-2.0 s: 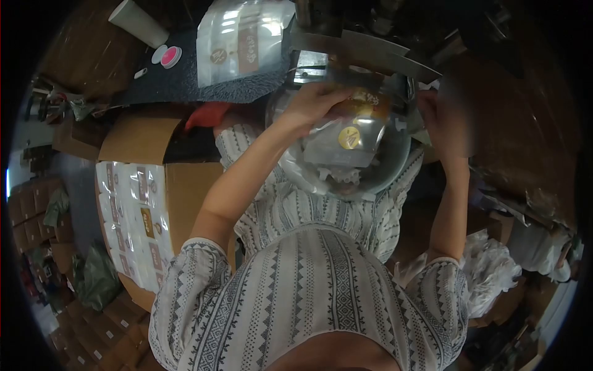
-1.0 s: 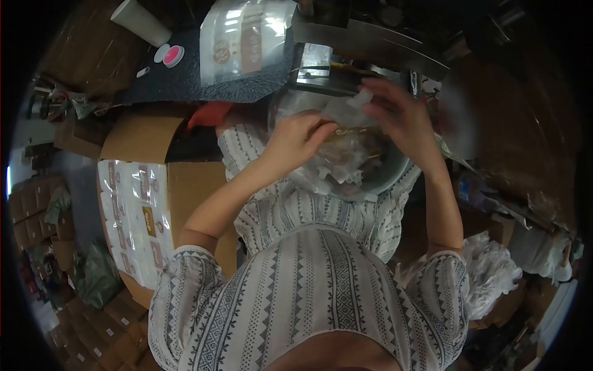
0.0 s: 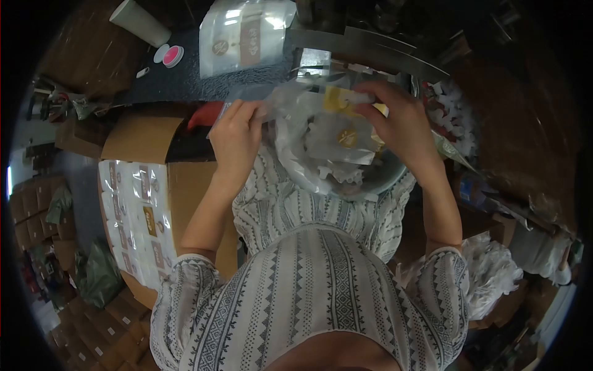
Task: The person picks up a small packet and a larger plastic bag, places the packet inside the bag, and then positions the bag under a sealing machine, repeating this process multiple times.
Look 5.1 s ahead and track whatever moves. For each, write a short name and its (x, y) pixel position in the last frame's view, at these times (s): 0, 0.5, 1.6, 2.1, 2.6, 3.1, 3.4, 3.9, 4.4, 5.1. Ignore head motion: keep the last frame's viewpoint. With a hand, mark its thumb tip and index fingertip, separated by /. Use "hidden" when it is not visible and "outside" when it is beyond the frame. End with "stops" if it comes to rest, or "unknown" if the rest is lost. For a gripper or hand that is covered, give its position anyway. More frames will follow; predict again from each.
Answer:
clear pouch with gold label: (259, 102) (353, 122) hidden hidden hidden hidden hidden hidden hidden hidden
clear pouch with gold label: (243, 43) (243, 43) (329, 135) (348, 120) (336, 129) (336, 129) (336, 129) hidden hidden hidden
clear pouch with gold label: hidden hidden (241, 41) (241, 41) (246, 62) (253, 94) (306, 120) (349, 121) (349, 120) hidden
clear pouch with gold label: hidden hidden hidden hidden hidden (243, 65) (243, 65) (243, 65) (244, 79) (346, 129)
small white plastic spout: (361, 97) (365, 69) hidden hidden hidden hidden hidden hidden hidden hidden
small white plastic spout: hidden hidden (359, 103) (361, 86) (362, 70) hidden hidden hidden hidden hidden
small white plastic spout: hidden hidden hidden hidden hidden (411, 106) (353, 112) (362, 69) hidden hidden
left hand: (260, 112)/(259, 107) (349, 97)/(348, 102) (318, 133)/(318, 130) (335, 82)/(338, 92) (280, 49)/(262, 26) (254, 112)/(254, 100) (289, 125)/(291, 118) (348, 92)/(348, 102) (263, 97)/(260, 83) (348, 106)/(342, 117)
right hand: (359, 109)/(359, 88) (403, 104)/(405, 87) (354, 117)/(353, 91) (445, 112)/(451, 104) (434, 112)/(433, 106) (411, 115)/(412, 100) (356, 123)/(354, 102) (422, 108)/(428, 92) (439, 113)/(445, 108) (392, 103)/(397, 80)

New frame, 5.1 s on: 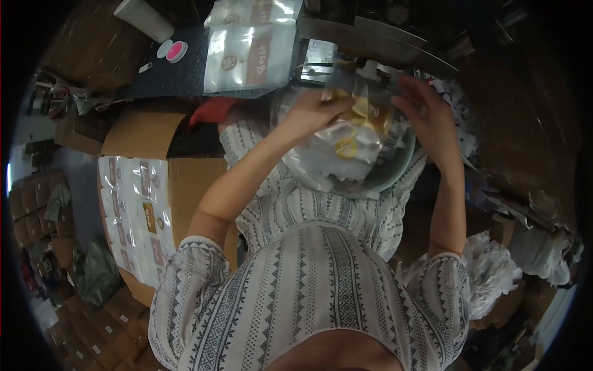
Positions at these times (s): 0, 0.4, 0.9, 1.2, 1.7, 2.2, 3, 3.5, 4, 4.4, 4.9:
clear pouch with gold label: (248, 61) (248, 61) (249, 73) (257, 85) (271, 100) (331, 120) (354, 118) (354, 117) hidden hidden hidden
clear pouch with gold label: hidden hidden hidden hidden (258, 76) (258, 76) (258, 76) (255, 82) (323, 118) (353, 123) (355, 120)
small white plastic spout: hidden hidden (393, 98) (375, 99) (355, 95) (388, 123) hidden hidden hidden hidden hidden
small white plastic spout: hidden hidden hidden hidden hidden hidden hidden hidden (360, 113) (367, 69) (365, 67)
left hand: (352, 103)/(345, 114) (292, 67)/(274, 47) (253, 87)/(244, 80) (259, 98)/(257, 93) (264, 109)/(267, 98) (314, 132)/(317, 125) (345, 92)/(340, 95) (261, 97)/(262, 80) (310, 127)/(311, 122) (355, 98)/(353, 106) (351, 91)/(349, 98)
right hand: (396, 101)/(401, 79) (440, 116)/(438, 105) (387, 109)/(388, 91) (376, 110)/(376, 91) (357, 106)/(358, 87) (392, 133)/(391, 114) (430, 88)/(432, 74) (433, 97)/(432, 80) (359, 121)/(359, 102) (411, 101)/(414, 87) (436, 99)/(440, 91)

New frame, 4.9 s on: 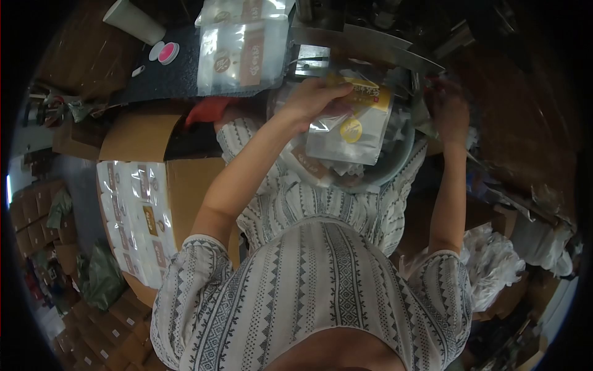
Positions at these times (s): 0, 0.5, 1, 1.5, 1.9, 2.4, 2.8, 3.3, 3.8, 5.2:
clear pouch with gold label: (352, 115) (352, 112) (359, 130) (358, 148) (316, 163) (346, 142) (335, 133) (338, 129) (338, 129) hidden
clear pouch with gold label: (241, 60) (241, 60) (241, 60) (241, 60) (241, 60) (241, 60) (241, 60) (241, 60) (250, 84) (350, 112)
clear pouch with gold label: hidden hidden hidden hidden hidden hidden hidden hidden (241, 51) (243, 63)
small white plastic spout: (361, 60) (360, 58) (374, 85) (359, 101) (313, 99) hidden hidden hidden hidden hidden
left hand: (347, 85)/(345, 92) (349, 89)/(347, 97) (351, 120)/(354, 125) (346, 132)/(351, 142) (329, 139)/(314, 151) (337, 135)/(339, 133) (314, 140)/(312, 124) (262, 91)/(257, 73) (242, 98)/(244, 89) (271, 83)/(258, 69)
right hand: (435, 91)/(438, 83) (433, 91)/(436, 83) (432, 91)/(437, 84) (430, 91)/(435, 84) (430, 90)/(435, 81) (434, 97)/(438, 88) (330, 156)/(331, 134) (371, 147)/(365, 139) (437, 97)/(438, 90) (439, 101)/(441, 97)

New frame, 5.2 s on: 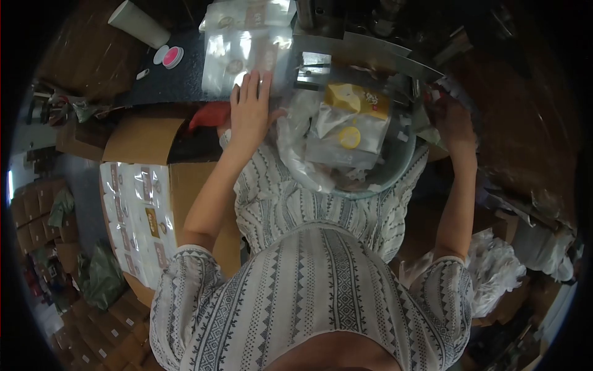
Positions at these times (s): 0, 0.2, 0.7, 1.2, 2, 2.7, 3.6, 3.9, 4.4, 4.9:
clear pouch with gold label: (246, 69) (254, 89) (340, 134) (351, 118) hidden hidden hidden hidden hidden hidden
clear pouch with gold label: hidden (244, 60) (244, 60) (244, 60) (333, 134) (339, 134) (346, 121) (346, 121) (346, 121) hidden
clear pouch with gold label: hidden hidden hidden hidden (245, 59) (245, 59) (245, 59) (246, 77) (284, 103) (349, 126)
small white plastic spout: hidden (419, 95) (365, 90) hidden hidden hidden hidden hidden hidden hidden
small white plastic spout: hidden hidden hidden hidden (367, 101) (384, 111) hidden hidden hidden hidden
small white plastic spout: hidden hidden hidden hidden hidden hidden hidden hidden (378, 100) (365, 76)
left hand: (274, 89)/(260, 75) (250, 104)/(248, 101) (334, 126)/(331, 128) (281, 63)/(260, 48) (329, 127)/(325, 122) (333, 126)/(324, 121) (325, 86)/(316, 82) (259, 100)/(253, 81) (282, 113)/(281, 109) (339, 113)/(339, 117)
right hand: (440, 107)/(442, 103) (421, 104)/(421, 92) (377, 101)/(375, 85) (434, 103)/(432, 91) (367, 111)/(376, 101) (394, 117)/(399, 109) (449, 115)/(451, 108) (441, 111)/(442, 104) (391, 105)/(386, 91) (399, 103)/(398, 83)

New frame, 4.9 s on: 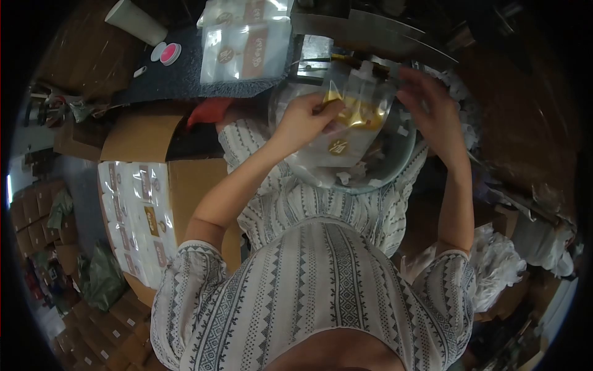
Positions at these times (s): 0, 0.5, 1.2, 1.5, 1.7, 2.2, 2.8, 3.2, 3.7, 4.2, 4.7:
clear pouch with gold label: (245, 52) (245, 56) (336, 124) (353, 113) (353, 113) (353, 113) hidden hidden hidden hidden hidden
clear pouch with gold label: hidden hidden (244, 51) (244, 51) (244, 51) (255, 79) (345, 132) (353, 112) (353, 113) hidden hidden
clear pouch with gold label: hidden hidden hidden hidden hidden hidden (246, 51) (246, 51) (262, 95) (350, 124) (353, 112)
small white plastic spout: hidden hidden (364, 91) (363, 81) (363, 75) (361, 61) hidden hidden hidden hidden hidden
small white plastic spout: hidden hidden hidden hidden hidden hidden hidden hidden (411, 93) (367, 72) hidden
left hand: (340, 108)/(340, 111) (270, 73)/(256, 61) (327, 122)/(325, 121) (349, 81)/(350, 91) (294, 62)/(280, 53) (254, 97)/(256, 92) (342, 119)/(341, 115) (334, 73)/(329, 76) (258, 102)/(255, 100) (344, 112)/(341, 112) (278, 68)/(259, 49)
right hand: (400, 97)/(400, 77) (447, 111)/(447, 99) (370, 103)/(364, 83) (434, 104)/(438, 91) (447, 113)/(451, 107) (443, 105)/(443, 92) (379, 99)/(381, 77) (443, 101)/(450, 93) (415, 97)/(411, 85) (381, 96)/(382, 75) (436, 97)/(439, 86)

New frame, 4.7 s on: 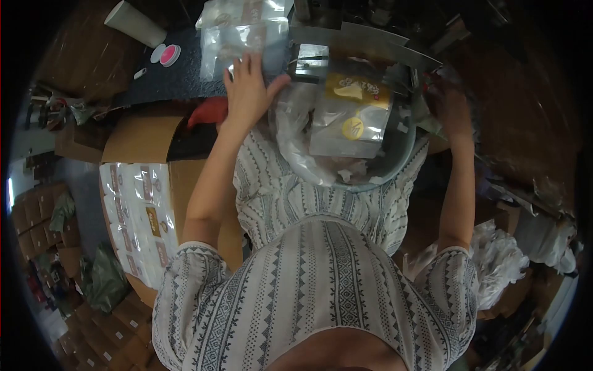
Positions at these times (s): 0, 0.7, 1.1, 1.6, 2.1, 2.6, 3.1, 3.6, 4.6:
clear pouch with gold label: (244, 54) (337, 125) (352, 112) (352, 111) hidden hidden hidden hidden hidden
clear pouch with gold label: hidden (242, 47) (242, 47) (251, 77) (339, 124) (354, 109) (354, 109) (354, 109) hidden
clear pouch with gold label: hidden hidden hidden (242, 23) (242, 23) (242, 23) (245, 61) (260, 91) (350, 111)
small white plastic spout: hidden hidden hidden hidden (368, 85) (364, 73) (361, 61) hidden hidden
left hand: (277, 67)/(257, 49) (330, 116)/(330, 115) (346, 75)/(348, 84) (254, 92)/(251, 91) (334, 117)/(332, 112) (292, 49)/(295, 60) (272, 52)/(250, 35) (257, 104)/(256, 98) (285, 69)/(268, 51)
right hand: (435, 93)/(437, 82) (373, 100)/(369, 81) (439, 103)/(441, 94) (441, 98)/(439, 85) (378, 94)/(373, 79) (440, 91)/(442, 80) (438, 94)/(442, 87) (399, 98)/(398, 82) (447, 106)/(448, 102)

